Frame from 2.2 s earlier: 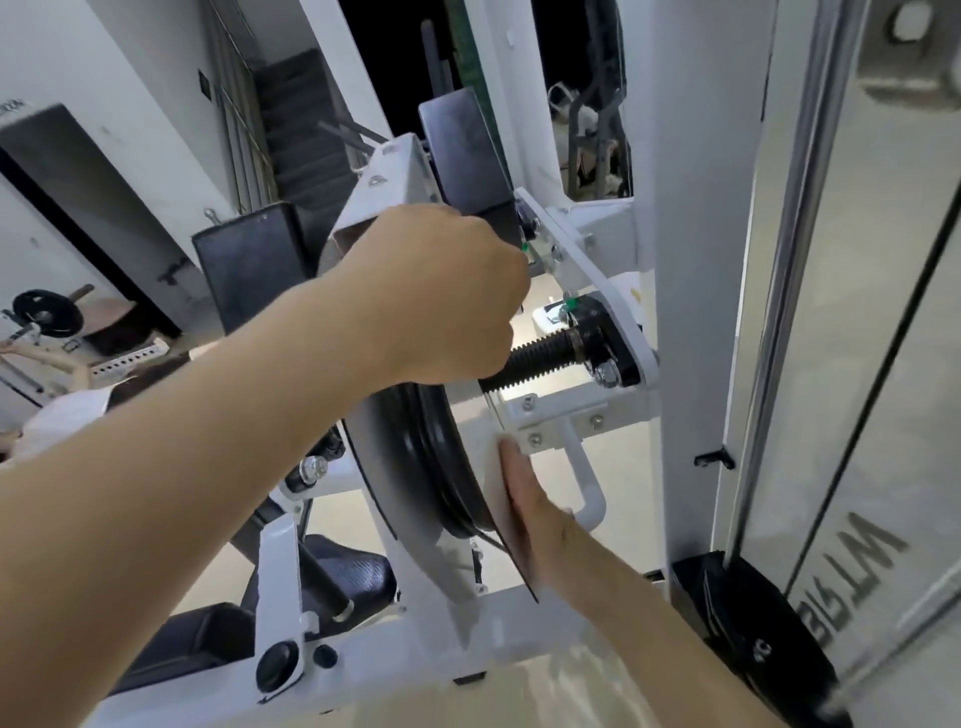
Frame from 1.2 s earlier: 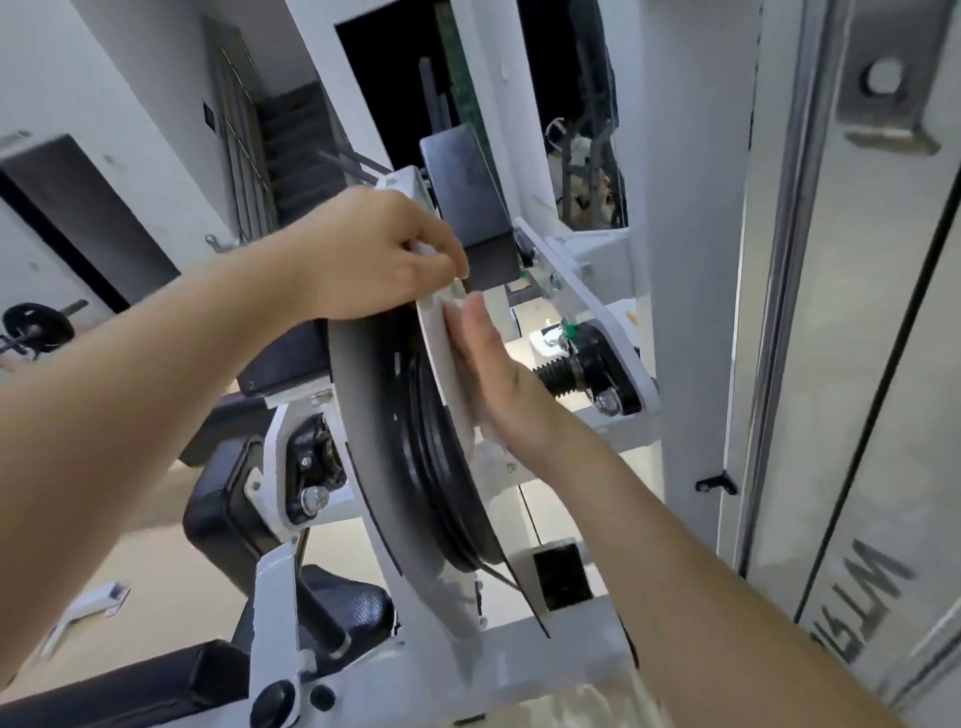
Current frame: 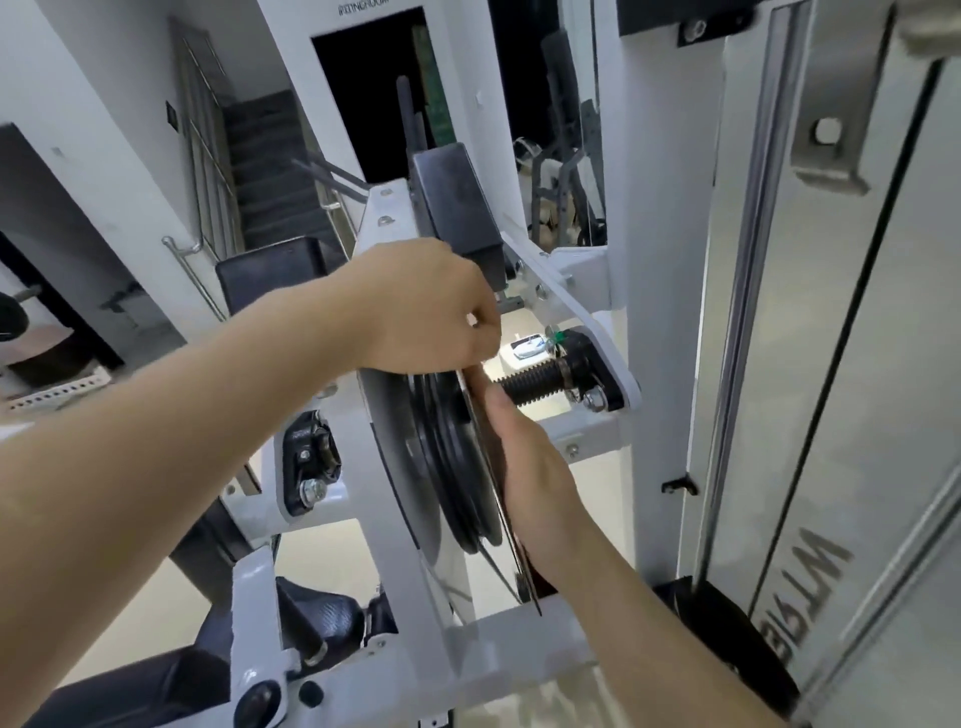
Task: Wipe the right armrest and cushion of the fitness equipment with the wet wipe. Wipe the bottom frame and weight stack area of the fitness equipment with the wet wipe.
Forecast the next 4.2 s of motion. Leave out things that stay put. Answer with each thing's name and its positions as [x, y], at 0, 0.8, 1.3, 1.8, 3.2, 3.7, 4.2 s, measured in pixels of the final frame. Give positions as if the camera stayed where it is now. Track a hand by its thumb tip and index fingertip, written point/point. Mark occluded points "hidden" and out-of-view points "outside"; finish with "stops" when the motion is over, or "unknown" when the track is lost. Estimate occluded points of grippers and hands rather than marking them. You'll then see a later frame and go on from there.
white wet wipe: [488, 447] [524, 550] [496, 596] [618, 724] outside outside outside
left hand: [496, 318]/[495, 341] [508, 402]/[466, 421] [496, 437]/[484, 436] [591, 667]/[644, 608] outside outside outside
right hand: [488, 389]/[440, 377] [524, 439]/[473, 442] [559, 478]/[487, 484] [630, 677]/[609, 599] outside outside outside

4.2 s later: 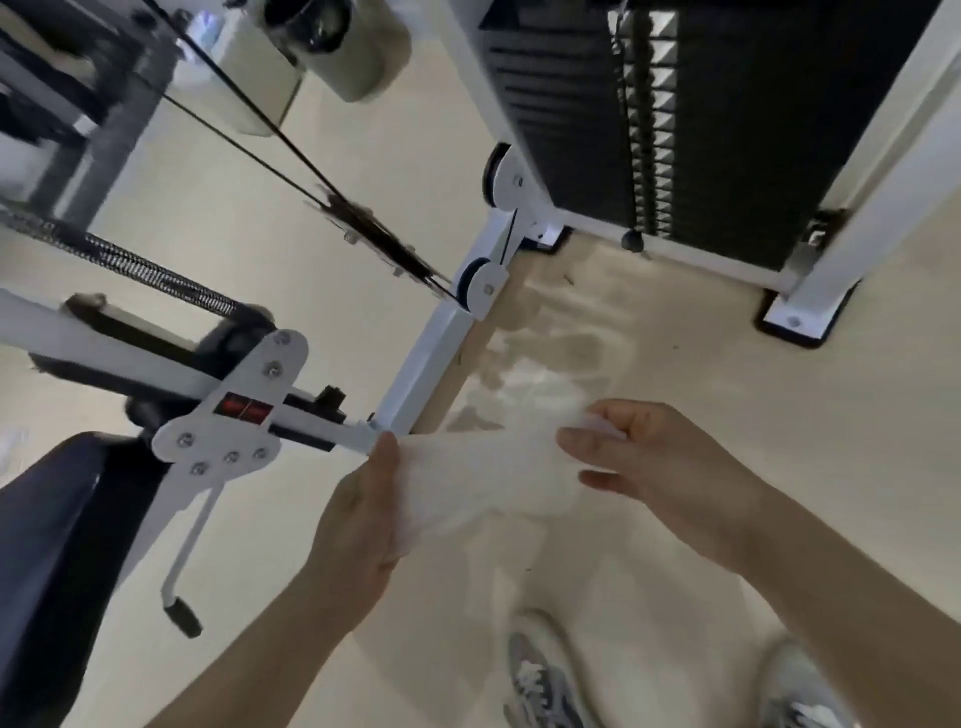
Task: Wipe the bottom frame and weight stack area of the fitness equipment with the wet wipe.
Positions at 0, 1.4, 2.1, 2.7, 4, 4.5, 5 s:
white wet wipe: [493, 474] [404, 472] [402, 474] [380, 396] [423, 387] [435, 368] [448, 347]
left hand: [395, 423]/[461, 447] [390, 494]/[399, 469] [417, 499]/[395, 475] [392, 445]/[361, 413] [386, 433]/[377, 409] [394, 442]/[379, 420] [445, 365]/[431, 342]
right hand: [553, 437]/[575, 465] [423, 485]/[412, 466] [435, 468]/[431, 465] [382, 377]/[380, 381] [428, 391]/[405, 352] [415, 383]/[384, 368] [448, 349]/[441, 353]

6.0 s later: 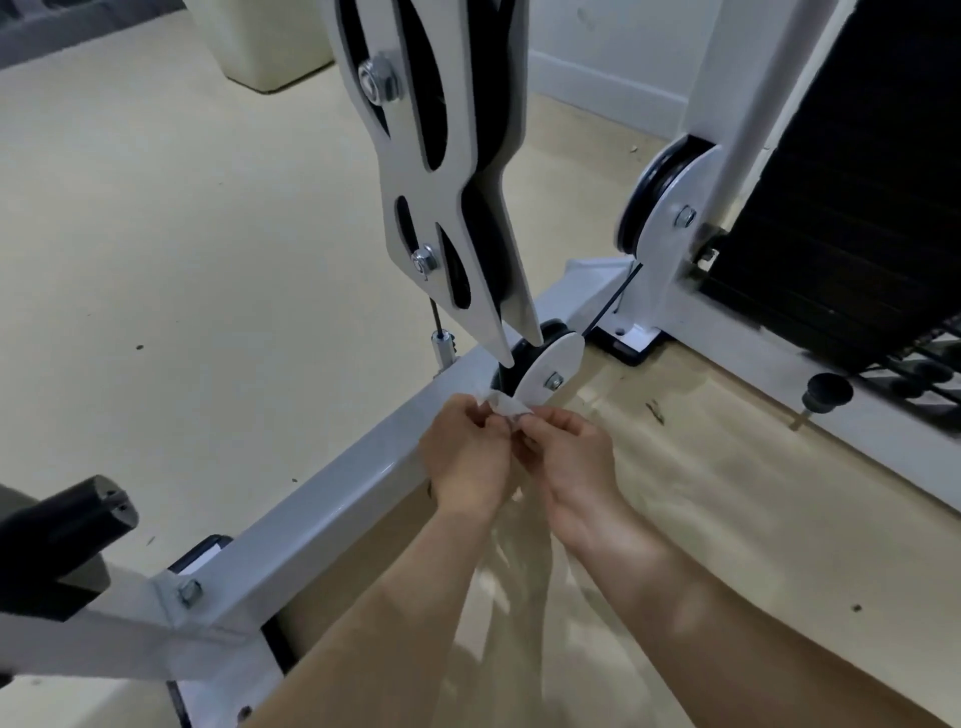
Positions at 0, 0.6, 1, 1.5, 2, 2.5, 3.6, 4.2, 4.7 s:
white wet wipe: [508, 408] [523, 395] [548, 373] [576, 380] [533, 417] hidden [479, 357] [429, 160] [393, 139]
left hand: [487, 418]/[493, 424] [504, 423]/[528, 405] [512, 435]/[541, 373] [535, 481]/[573, 380] [512, 488]/[532, 404] [482, 483]/[482, 409] [472, 360]/[469, 356] [413, 138]/[408, 129] [372, 138]/[382, 117]
right hand: [513, 424]/[518, 417] [525, 404]/[509, 403] [514, 398]/[516, 398] [552, 406]/[542, 403] [548, 399]/[544, 391] [476, 424]/[486, 417] [488, 290]/[499, 313] [508, 225]/[471, 102] [481, 102]/outside

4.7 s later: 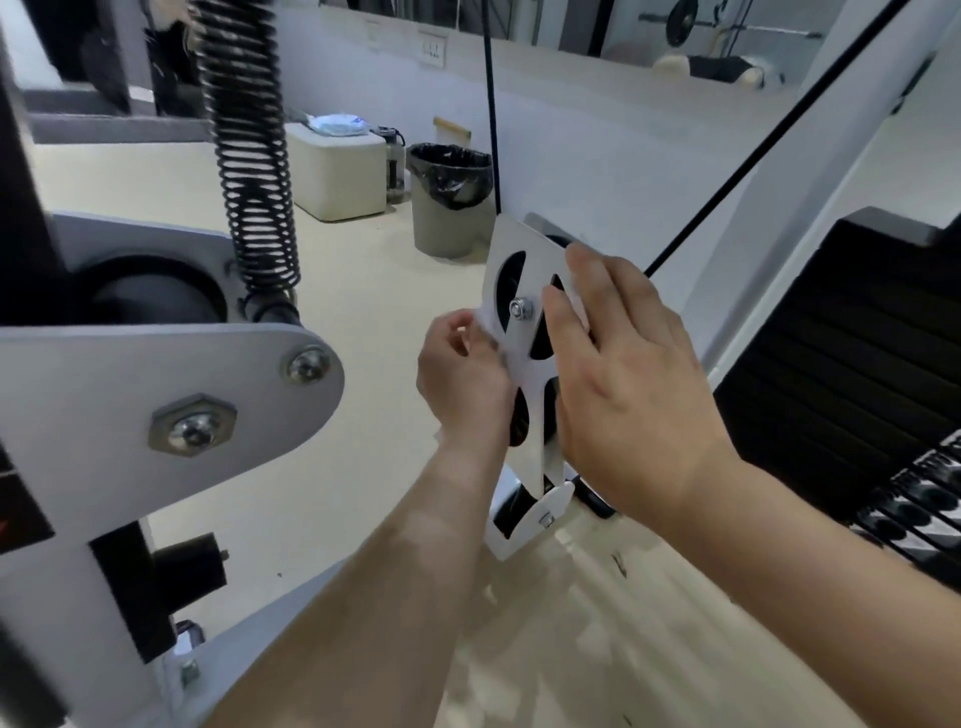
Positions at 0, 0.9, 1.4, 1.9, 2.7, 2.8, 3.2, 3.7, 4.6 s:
white wet wipe: [488, 330] [477, 299] [480, 339] [448, 387] [499, 358] [500, 369] [536, 326] [513, 266] [500, 407]
left hand: [473, 326]/[486, 318] [602, 337]/[566, 254] [518, 301]/[530, 303] [492, 365]/[483, 345] [575, 386]/[540, 319] [581, 404]/[542, 334] [597, 385]/[596, 293] [574, 293]/[535, 238] [527, 408]/[537, 413]
right hand: [579, 354]/[569, 289] [604, 333]/[596, 272] [597, 333]/[579, 277] [536, 406]/[515, 356] [598, 383]/[576, 294] [610, 391]/[585, 296] [650, 367]/[606, 287] [622, 373]/[599, 277] [596, 389]/[573, 295]

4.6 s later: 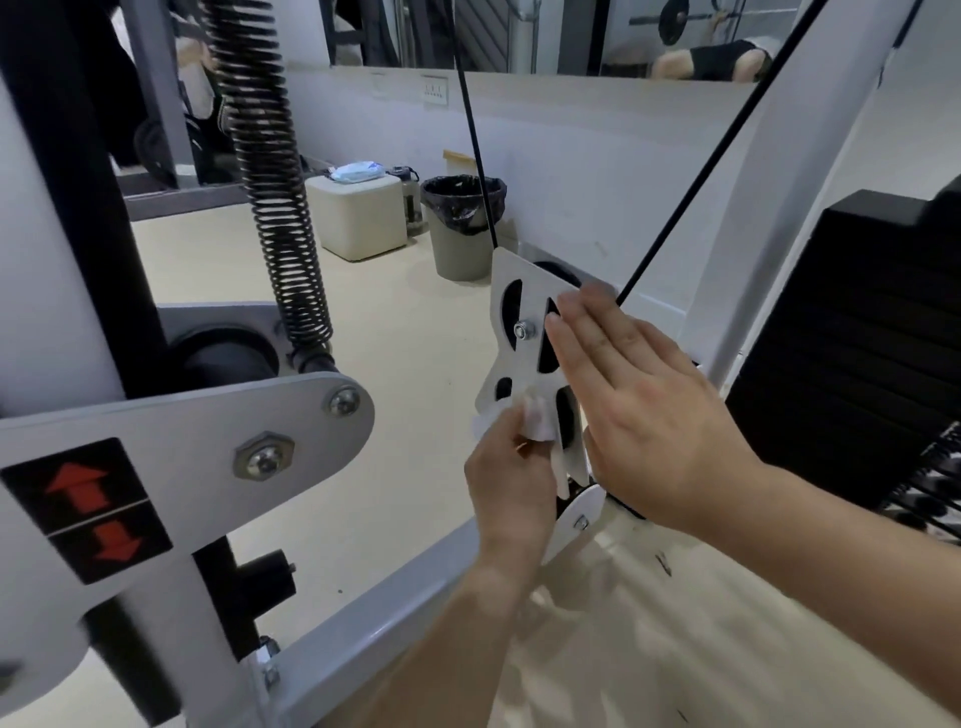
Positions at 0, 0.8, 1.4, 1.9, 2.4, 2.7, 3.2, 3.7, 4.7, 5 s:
white wet wipe: [518, 420] [446, 456] [173, 548] outside outside outside outside [145, 442] [216, 492] outside
left hand: [544, 418]/[553, 423] [380, 448]/[397, 435] outside/[49, 523] outside outside outside outside [3, 599]/[32, 461] outside/[54, 524] outside
right hand: [596, 397]/[569, 314] [423, 429]/[420, 421] [212, 492]/[189, 483] [10, 552]/outside outside [29, 474]/[30, 472] [2, 543]/[1, 532] [188, 450]/[183, 433] [239, 498]/[231, 494] [36, 604]/[19, 599]

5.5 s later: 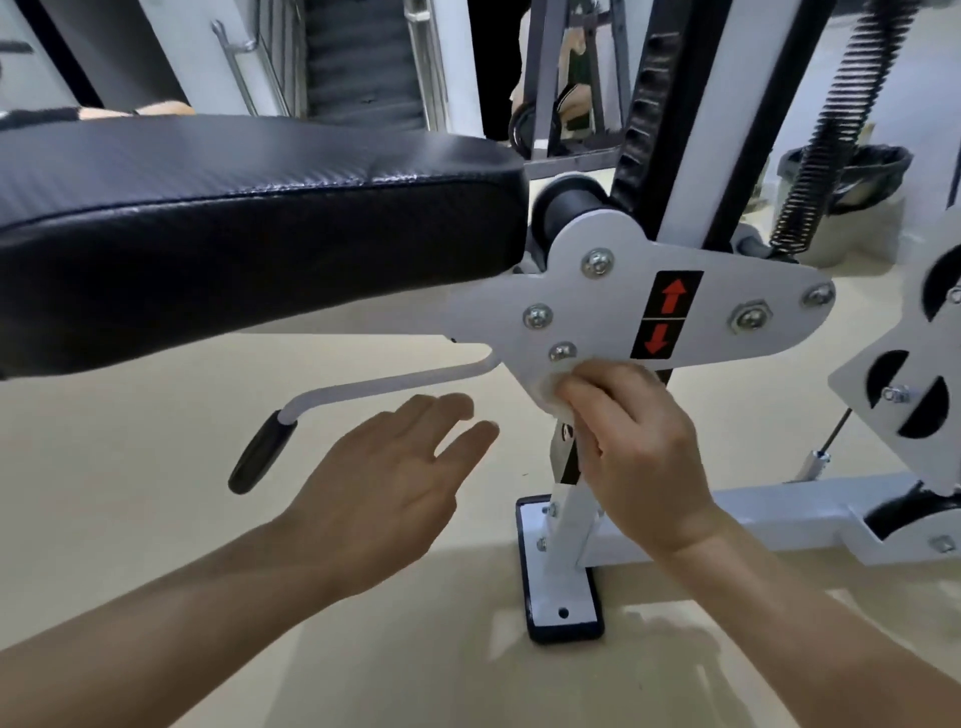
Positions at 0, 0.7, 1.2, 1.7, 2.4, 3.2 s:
white wet wipe: [553, 390] [548, 375] [665, 378] [635, 379] [589, 498] [693, 234]
left hand: [409, 489]/[466, 428] [460, 392]/[512, 364] [591, 384]/[609, 401] [607, 429]/[621, 400] [573, 534]/[584, 516] [673, 304]/[665, 259]
right hand: [588, 385]/[568, 382] [556, 408]/[531, 388] [670, 386]/[652, 388] [655, 419]/[634, 413] [589, 524]/[582, 517] [672, 287]/[673, 257]

